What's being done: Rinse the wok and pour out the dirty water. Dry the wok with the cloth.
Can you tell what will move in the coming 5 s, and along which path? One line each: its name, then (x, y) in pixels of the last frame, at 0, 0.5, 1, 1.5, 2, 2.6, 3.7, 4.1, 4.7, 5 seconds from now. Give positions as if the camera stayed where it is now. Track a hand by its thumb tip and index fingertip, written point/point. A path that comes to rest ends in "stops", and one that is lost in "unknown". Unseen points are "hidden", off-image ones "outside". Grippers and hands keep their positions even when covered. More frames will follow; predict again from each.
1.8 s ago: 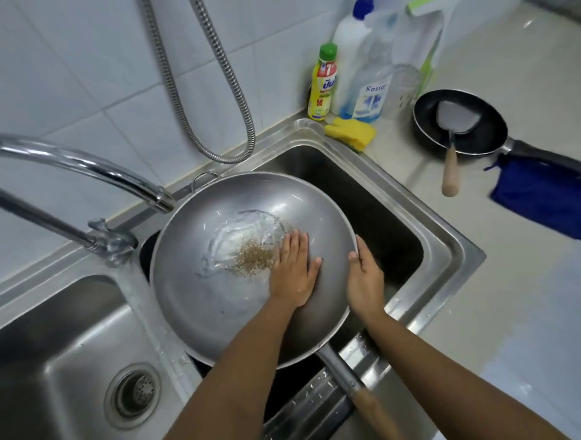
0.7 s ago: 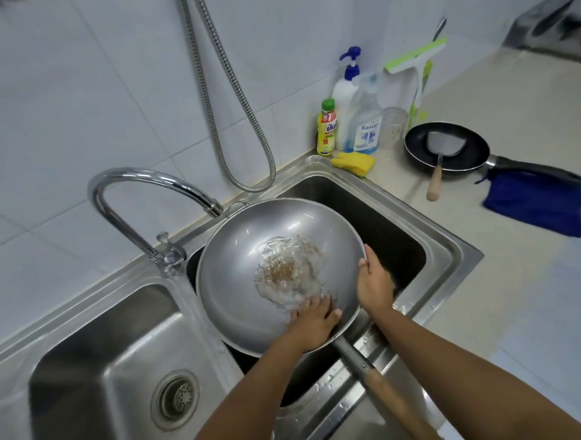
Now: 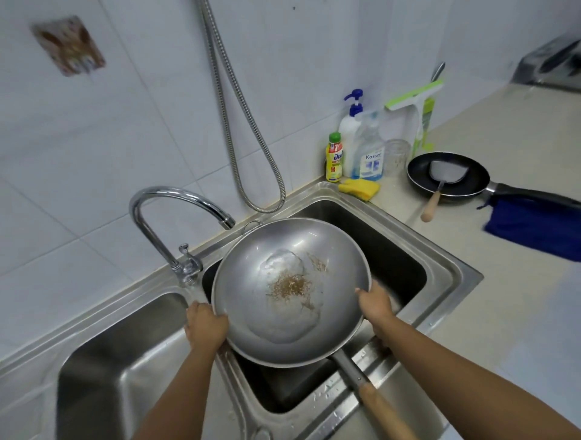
steel wok with wooden handle: (291, 291) (323, 265) (330, 230) (321, 212) (377, 212) (346, 125) (371, 107) (403, 130) (414, 135) (403, 152)
dark blue cloth: (536, 227) (536, 227) (536, 227) (536, 227) (536, 227) (536, 227) (536, 227) (535, 222) (502, 237) (494, 206)
left hand: (223, 317)/(211, 315) (258, 301)/(248, 301) (283, 289)/(286, 271) (293, 269)/(283, 251) (279, 232)/(273, 212) (315, 241)/(313, 242) (347, 210)/(354, 234) (377, 210)/(383, 225) (388, 218)/(406, 234) (378, 240)/(397, 256)
right hand: (356, 291)/(358, 285) (399, 266)/(393, 273) (396, 225)/(400, 198) (383, 215)/(393, 178) (463, 259)/(459, 245) (378, 225)/(365, 208) (455, 154)/(452, 149) (500, 221)/(495, 225) (484, 241)/(483, 224) (524, 178)/(522, 160)

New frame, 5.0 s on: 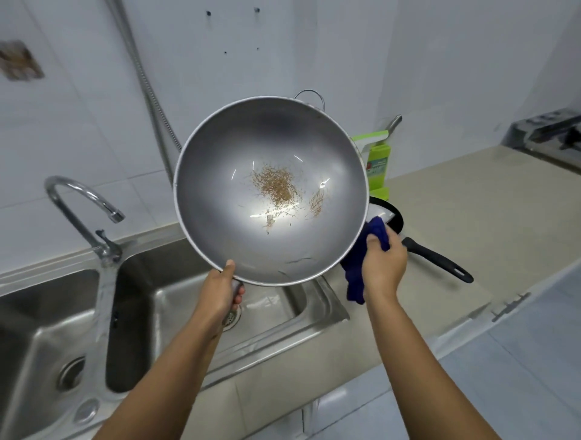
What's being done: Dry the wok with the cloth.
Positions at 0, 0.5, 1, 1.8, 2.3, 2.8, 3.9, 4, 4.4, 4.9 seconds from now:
steel wok with wooden handle: (271, 191) (235, 246) (196, 367) (206, 361) (208, 358) (211, 354) (207, 350) (205, 351) (211, 350) (205, 353)
dark blue cloth: (363, 257) (219, 265) (157, 389) (254, 327) (276, 360) (238, 370) (146, 404) (157, 415) (119, 406) (162, 251)
left hand: (230, 261)/(244, 279) (168, 318)/(187, 337) outside outside outside outside outside outside outside outside
right hand: (372, 235)/(378, 218) (207, 236)/(194, 217) (131, 414)/(135, 376) (230, 353)/(237, 316) (263, 388)/(255, 351) (235, 395)/(222, 361) (162, 426)/(137, 399) (184, 413)/(150, 404) (138, 424)/(104, 404) (188, 264)/(167, 240)

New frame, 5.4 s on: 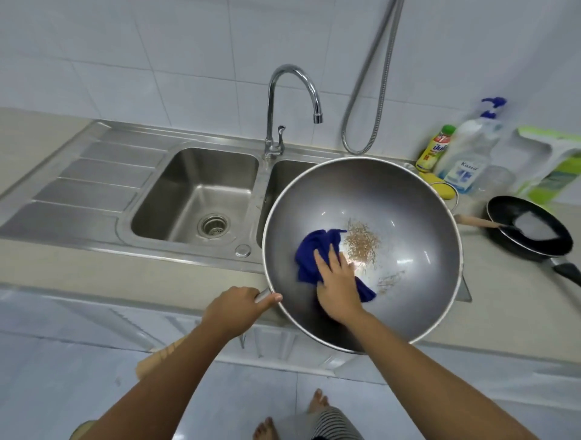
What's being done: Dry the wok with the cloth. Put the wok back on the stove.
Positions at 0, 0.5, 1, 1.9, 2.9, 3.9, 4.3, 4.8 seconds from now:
steel wok with wooden handle: (362, 254) (364, 245) (393, 200) (460, 149) outside outside outside outside
dark blue cloth: (325, 259) (417, 278) (388, 306) (514, 292) (516, 286) stops
left hand: (279, 293)/(248, 313) (289, 299)/(263, 324) (329, 278)/(316, 305) (458, 238)/(430, 265) outside outside outside outside
right hand: (322, 283)/(318, 251) (411, 296)/(412, 266) (402, 323)/(380, 300) (509, 306)/(523, 287) outside outside outside outside

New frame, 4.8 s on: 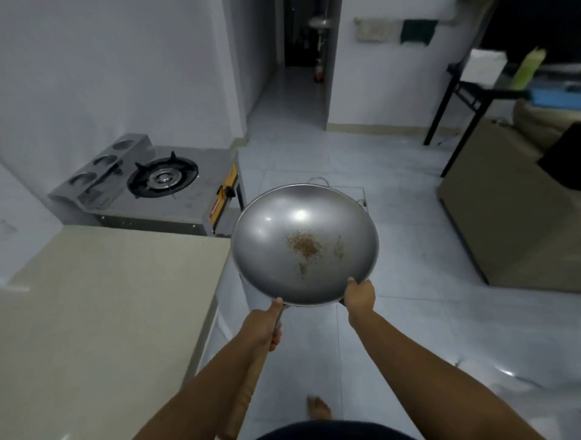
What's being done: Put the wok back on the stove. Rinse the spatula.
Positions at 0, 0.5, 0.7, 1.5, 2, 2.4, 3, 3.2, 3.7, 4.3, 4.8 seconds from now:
steel wok with wooden handle: (305, 245) (286, 188) (271, 170) (177, 149) (144, 186) (143, 183) (139, 177) (139, 177) (139, 177) hidden hidden
left hand: (279, 295)/(280, 326) (281, 213)/(286, 231) (267, 191)/(273, 205) (210, 145)/(227, 155) (195, 159)/(209, 162) (195, 155)/(208, 157) (198, 168)/(203, 182) (198, 193)/(194, 211) (218, 304)/(212, 335) outside outside
right hand: (351, 280)/(354, 282) (327, 199)/(329, 203) (310, 176)/(312, 180) (224, 126)/(225, 130) (190, 143)/(190, 147) (189, 141)/(189, 142) (191, 141)/(185, 133) (182, 157)/(169, 151) (193, 266)/(171, 271) outside outside

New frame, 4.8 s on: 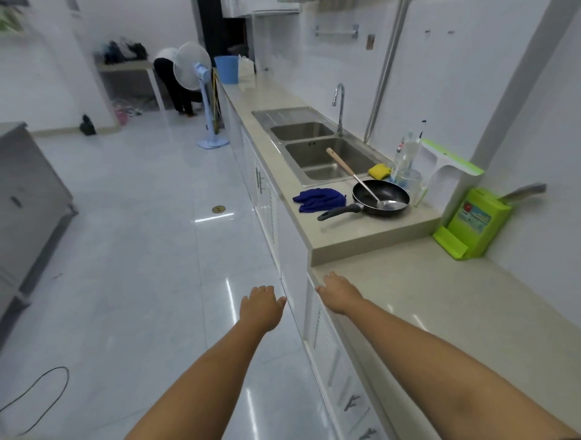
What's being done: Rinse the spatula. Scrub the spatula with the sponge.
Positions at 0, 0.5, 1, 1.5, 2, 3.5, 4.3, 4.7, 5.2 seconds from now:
metal spatula with wooden handle: (358, 180) (358, 180) (356, 177) (363, 189) (360, 183) (303, 136) (305, 136) (306, 142) (319, 151)
left hand: (283, 296)/(270, 289) (266, 206)/(259, 200) (315, 160)/(316, 154) (349, 166)/(353, 162) (349, 165)/(344, 168) (299, 123)/(296, 128) (302, 124)/(299, 128) (301, 131)/(300, 135) (312, 142)/(310, 143)
right hand: (317, 284)/(325, 278) (293, 202)/(298, 199) (350, 178)/(358, 176) (374, 194)/(374, 193) (374, 184)/(375, 184) (332, 119)/(341, 114) (334, 123)/(344, 111) (336, 133)/(346, 128) (367, 172)/(379, 171)

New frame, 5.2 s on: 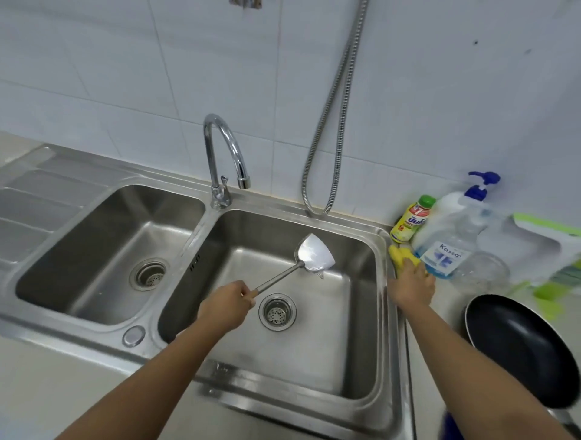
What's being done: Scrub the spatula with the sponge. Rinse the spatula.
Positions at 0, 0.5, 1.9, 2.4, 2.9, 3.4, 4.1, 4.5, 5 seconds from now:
metal spatula with wooden handle: (261, 289) (290, 307) (263, 334) (257, 324) (262, 318) (267, 313) (277, 306) (310, 302) (286, 297)
yellow sponge: (404, 259) (331, 265) (317, 274) (271, 297) (299, 287) (315, 260) (338, 267) (383, 247) (421, 273)
left hand: (252, 295)/(247, 298) (286, 311)/(276, 318) (259, 332)/(259, 344) (254, 325)/(251, 338) (259, 318)/(259, 334) (263, 312)/(249, 339) (270, 302)/(260, 328) (306, 298)/(298, 313) (280, 294)/(266, 316)
right hand: (394, 279)/(407, 267) (330, 278)/(324, 258) (315, 292)/(307, 274) (271, 308)/(261, 292) (293, 301)/(286, 280) (311, 270)/(305, 255) (338, 273)/(336, 260) (379, 254)/(380, 242) (379, 267)/(389, 248)

